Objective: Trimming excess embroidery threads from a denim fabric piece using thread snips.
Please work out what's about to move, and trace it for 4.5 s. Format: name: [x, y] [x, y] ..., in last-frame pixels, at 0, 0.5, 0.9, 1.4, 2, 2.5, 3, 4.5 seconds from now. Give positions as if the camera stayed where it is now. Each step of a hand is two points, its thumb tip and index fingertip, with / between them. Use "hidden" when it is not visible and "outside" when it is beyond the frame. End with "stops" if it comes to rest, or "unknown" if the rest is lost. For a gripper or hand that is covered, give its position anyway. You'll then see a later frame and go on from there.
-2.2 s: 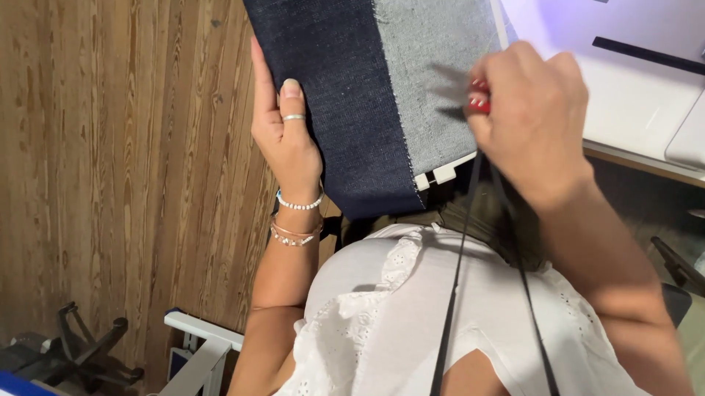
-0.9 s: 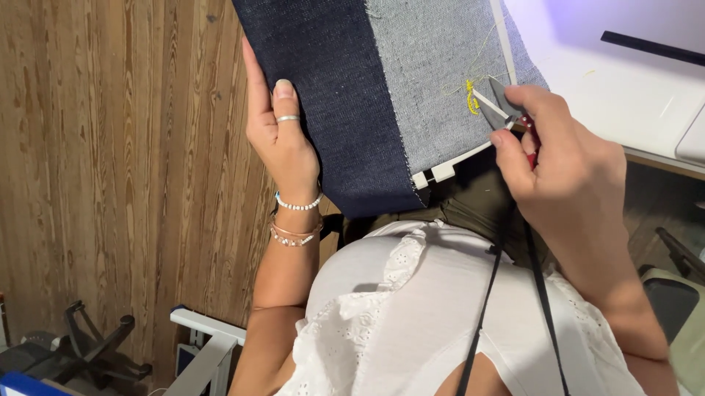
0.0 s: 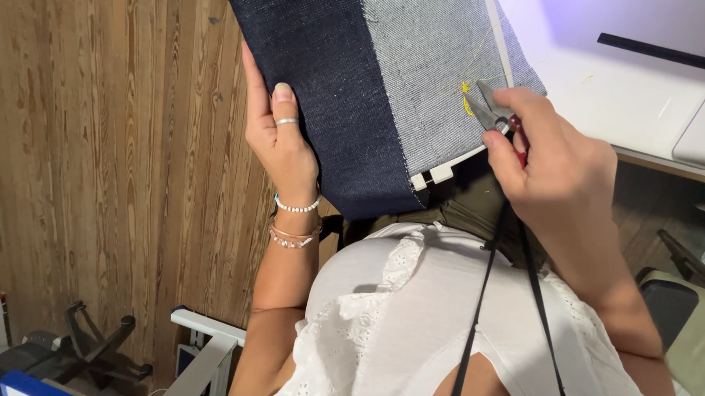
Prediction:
denim fabric in white embroidery hoop: [384, 88] [384, 88] [383, 87] [381, 88] [383, 87] [383, 86] [384, 85] [406, 90]
red-handled thread snips: [503, 123] [503, 123] [499, 121] [497, 116] [500, 113] [490, 109] [488, 106] [671, 164]
left hand: [280, 88]/[242, 51] [280, 89]/[241, 52] [280, 90]/[240, 55] [277, 93]/[237, 56] [279, 91]/[241, 54] [278, 90]/[240, 50] [278, 90]/[242, 52] [296, 72]/[262, 29]
right hand: [502, 125]/[496, 106] [501, 124]/[495, 104] [497, 121]/[494, 102] [487, 124]/[503, 92] [491, 123]/[496, 90] [502, 119]/[490, 99] [498, 117]/[492, 90] [688, 129]/[676, 136]

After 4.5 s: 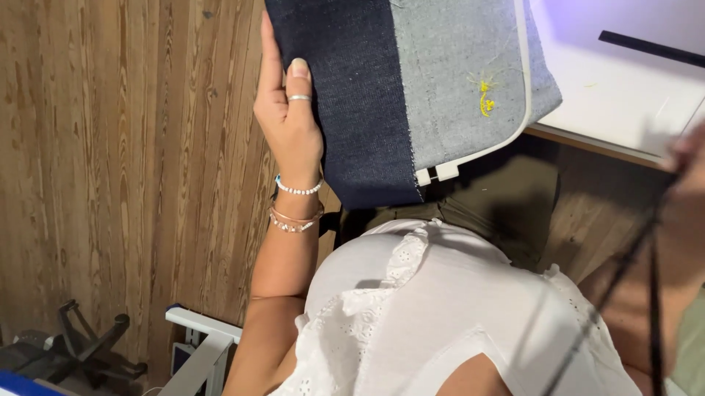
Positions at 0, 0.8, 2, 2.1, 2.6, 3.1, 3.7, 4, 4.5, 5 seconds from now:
denim fabric in white embroidery hoop: [408, 84] [410, 83] [460, 92] [457, 90] stops
red-handled thread snips: [674, 160] [522, 113] [666, 116] [660, 145] [572, 126] [576, 126] [574, 130] [571, 133] [573, 136] [590, 124]
left hand: [296, 64]/[260, 19] [297, 65]/[259, 22] [351, 74]/[321, 26] [347, 68]/[315, 20] [345, 63]/[311, 16] stops
right hand: [692, 125]/[679, 131] [525, 118]/[516, 87] [615, 126]/[663, 81] [614, 151]/[655, 107] [568, 144]/[575, 97] [570, 142]/[580, 95] [572, 145]/[572, 102] [571, 145]/[570, 104] [577, 145]/[571, 107] [583, 141]/[580, 94]

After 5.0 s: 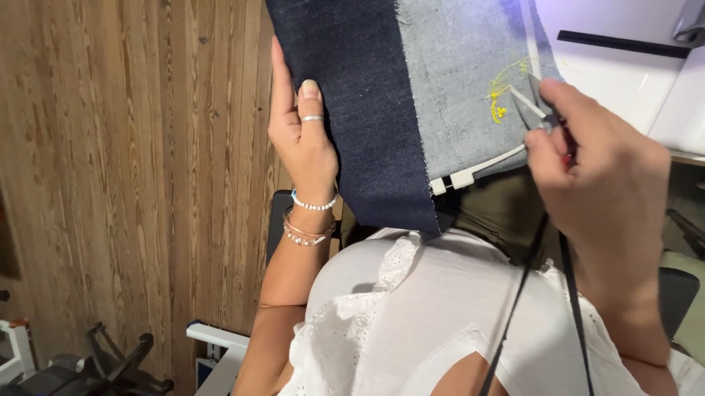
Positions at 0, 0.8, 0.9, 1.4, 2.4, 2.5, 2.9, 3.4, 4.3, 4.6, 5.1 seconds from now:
denim fabric in white embroidery hoop: [416, 97] [415, 97] [414, 97] [412, 96] [413, 95] [414, 95] [412, 95] [411, 93] [416, 91] [431, 83] [445, 91]
red-handled thread snips: [549, 121] [531, 123] [527, 126] [524, 124] [525, 123] [526, 124] [524, 123] [564, 117] [613, 91] [546, 111] [578, 92]
left hand: [307, 86]/[272, 46] [305, 87]/[270, 46] [305, 87]/[270, 46] [304, 87]/[269, 46] [303, 87]/[268, 47] [303, 88]/[268, 48] [303, 87]/[267, 47] [301, 85]/[266, 45] [303, 78]/[268, 36] [316, 58]/[285, 15] [443, 69]/[445, 61]
right hand: [543, 138]/[535, 92] [536, 133]/[524, 97] [535, 132]/[522, 96] [533, 130]/[519, 96] [537, 128]/[520, 94] [537, 127]/[520, 94] [532, 129]/[518, 94] [544, 112]/[548, 79] [586, 71]/[580, 47] [524, 83]/[525, 94] [546, 83]/[536, 84]

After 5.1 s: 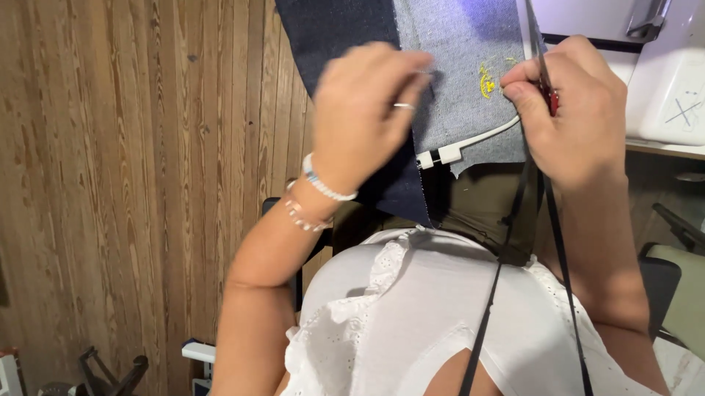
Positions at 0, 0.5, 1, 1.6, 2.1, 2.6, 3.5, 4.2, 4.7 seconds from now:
denim fabric in white embroidery hoop: [424, 93] [412, 40] [388, 45] [446, 121] [397, 37] [448, 111] [426, 35] [437, 126] [392, 32]
left hand: [419, 71]/[420, 64] [460, 66]/[462, 78] [465, 71]/[466, 61] [444, 63]/[452, 57] [469, 65]/[469, 72] [452, 64]/[466, 52] [449, 88]/[438, 90] [458, 55]/[462, 39] [459, 74]/[462, 66]

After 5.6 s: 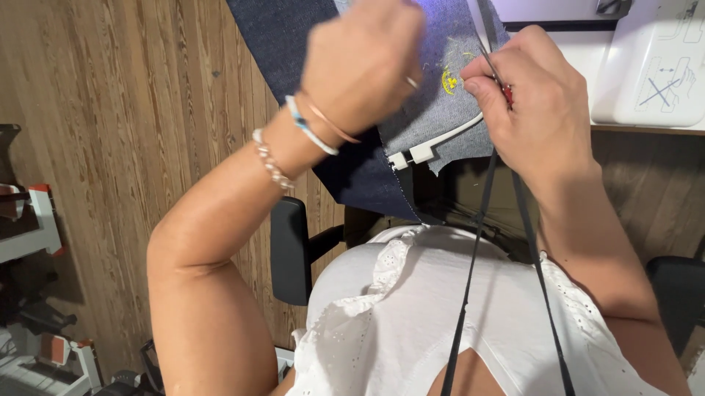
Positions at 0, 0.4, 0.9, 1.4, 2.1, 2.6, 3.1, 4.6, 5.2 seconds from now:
denim fabric in white embroidery hoop: [391, 123] [413, 111] [347, 37] [413, 102] [383, 45] [384, 76] [382, 65] [393, 71] [393, 70]
red-handled thread snips: [501, 85] [503, 83] [501, 85] [505, 83] [505, 78] [516, 88] [514, 119] [496, 102] [501, 105]
left hand: [400, 51]/[400, 38] [396, 65]/[399, 54] [428, 66]/[432, 63] [411, 63]/[407, 66] [438, 120]/[435, 107] [431, 168]/[451, 102] [437, 125]/[463, 94] [435, 157]/[454, 99] [433, 156]/[453, 100]
right hand: [479, 78]/[474, 78] [475, 76]/[471, 74] [478, 77]/[473, 77] [479, 78]/[474, 75] [479, 72]/[470, 70] [505, 93]/[496, 78] [469, 118]/[492, 85] [466, 82]/[496, 79] [471, 79]/[497, 80]

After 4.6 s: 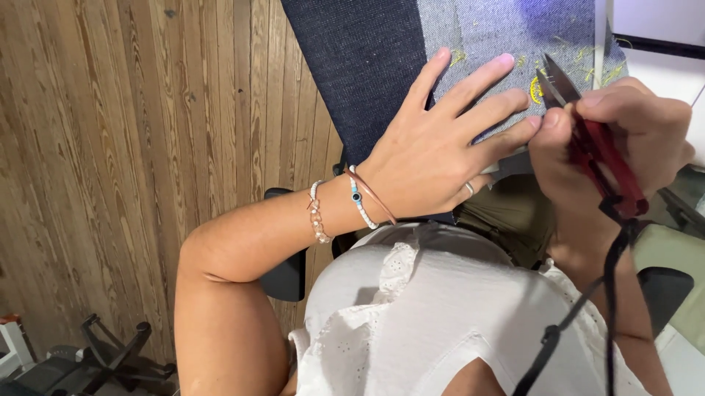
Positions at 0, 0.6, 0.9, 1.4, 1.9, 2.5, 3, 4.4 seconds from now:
red-handled thread snips: [593, 137] [588, 138] [587, 136] [590, 137] [593, 136] [591, 132] [611, 136] [600, 130]
right hand: [558, 106]/[597, 110] [555, 99]/[591, 108] [557, 100]/[589, 107] [559, 100]/[591, 105] [561, 103]/[592, 104] [559, 100]/[602, 105] [577, 98]/[607, 127] [563, 100]/[604, 102]

